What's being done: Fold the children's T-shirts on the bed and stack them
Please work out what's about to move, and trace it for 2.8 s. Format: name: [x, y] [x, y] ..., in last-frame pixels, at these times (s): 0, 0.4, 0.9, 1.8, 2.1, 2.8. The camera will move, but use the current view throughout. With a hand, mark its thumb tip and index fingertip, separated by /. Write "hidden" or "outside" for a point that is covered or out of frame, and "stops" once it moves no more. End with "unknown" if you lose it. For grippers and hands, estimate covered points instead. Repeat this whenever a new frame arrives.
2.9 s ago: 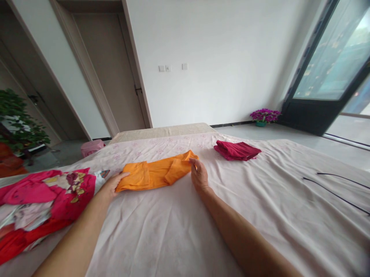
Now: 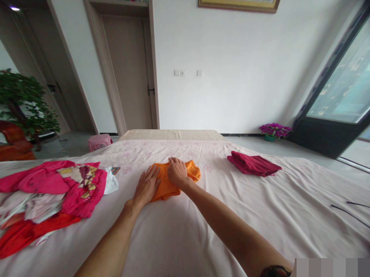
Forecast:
orange T-shirt: [165, 180] [167, 179] [172, 179] [190, 172] [185, 172] [182, 176]
left hand: [159, 179]/[159, 169] [159, 179]/[155, 170] [155, 180]/[155, 182] [196, 173]/[193, 167] [193, 184]/[186, 171] [157, 193]/[154, 183]
right hand: [170, 167]/[169, 159] [171, 177]/[174, 167] [187, 187]/[183, 177] [208, 172]/[202, 169] [201, 174]/[195, 170] [198, 174]/[196, 169]

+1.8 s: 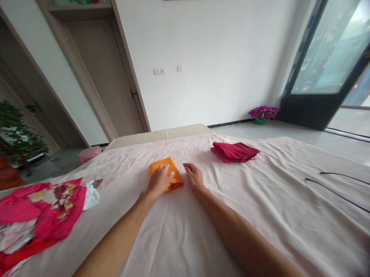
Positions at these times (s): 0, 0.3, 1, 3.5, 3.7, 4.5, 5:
orange T-shirt: [167, 172] [164, 172] [162, 177] hidden [236, 147] stops
left hand: [173, 171]/[171, 165] [173, 183]/[167, 171] [136, 199]/[134, 189] [137, 198]/[136, 190] [138, 199]/[136, 190] [137, 200]/[136, 191] [138, 218]/[137, 202]
right hand: [187, 167]/[182, 165] [177, 172]/[173, 168] [177, 172]/[176, 167] unknown

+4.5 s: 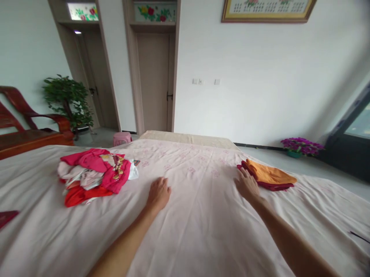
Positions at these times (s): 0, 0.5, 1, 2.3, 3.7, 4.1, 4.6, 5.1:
bright pink cartoon T-shirt: [101, 163] [101, 163] [101, 163] [106, 167] [172, 184] [175, 178] [173, 186] [174, 183]
left hand: [169, 187]/[169, 180] [170, 202]/[170, 189] [165, 218]/[167, 202] [106, 154]/[103, 159] [152, 183]/[152, 184] [137, 173]/[137, 173] [149, 178]/[144, 170] [157, 177]/[155, 169]
right hand: [236, 178]/[237, 171] [210, 196]/[210, 187] [214, 195]/[213, 188] [214, 196]/[212, 189] [197, 189]/[197, 193] [214, 172]/[211, 168] [202, 191]/[200, 195] [167, 191]/[163, 168]

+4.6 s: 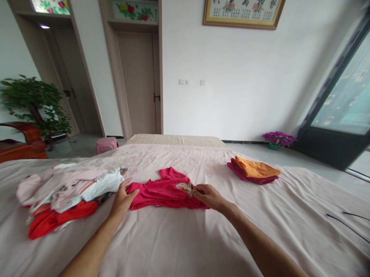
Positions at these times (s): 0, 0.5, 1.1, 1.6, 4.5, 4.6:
bright pink cartoon T-shirt: [165, 192] [166, 189] [177, 170] [182, 159] [177, 183] [179, 183]
left hand: [138, 187]/[131, 179] [146, 187]/[144, 177] [177, 198]/[177, 185] [168, 172]/[165, 174] [141, 174]/[136, 179] [143, 182]/[135, 188]
right hand: [195, 195]/[194, 199] [159, 200]/[152, 176] [173, 135]/[171, 137] [196, 123]/[190, 120] unknown

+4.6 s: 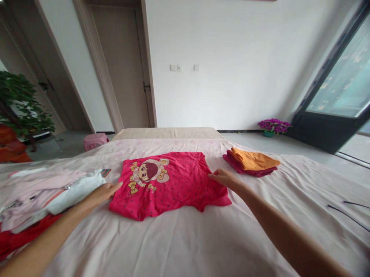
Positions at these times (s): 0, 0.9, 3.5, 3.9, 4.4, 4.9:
right hand: [209, 176]/[215, 181] [229, 191]/[227, 187] [197, 177]/[197, 168] [202, 175]/[201, 169] [205, 216]/[203, 218] [210, 218]/[207, 222]

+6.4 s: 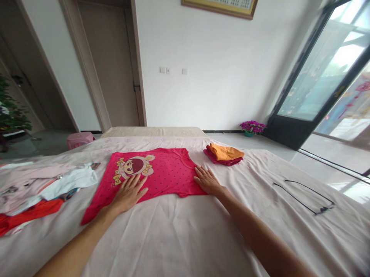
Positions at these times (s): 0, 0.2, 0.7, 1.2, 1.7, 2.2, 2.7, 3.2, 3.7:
left hand: [145, 190]/[145, 178] [140, 185]/[140, 179] [179, 198]/[183, 197] [178, 200]/[181, 200] [173, 199]/[178, 193] [181, 195]/[179, 195] [176, 195]/[180, 195] [140, 206]/[148, 201] [83, 222]/[98, 215]
right hand: [196, 178]/[195, 169] [206, 175]/[205, 171] [212, 193]/[205, 193] [205, 183]/[202, 185] [201, 179]/[199, 177] [188, 191]/[188, 192] [201, 193]/[196, 194] [200, 193]/[194, 194] [183, 193]/[174, 195]

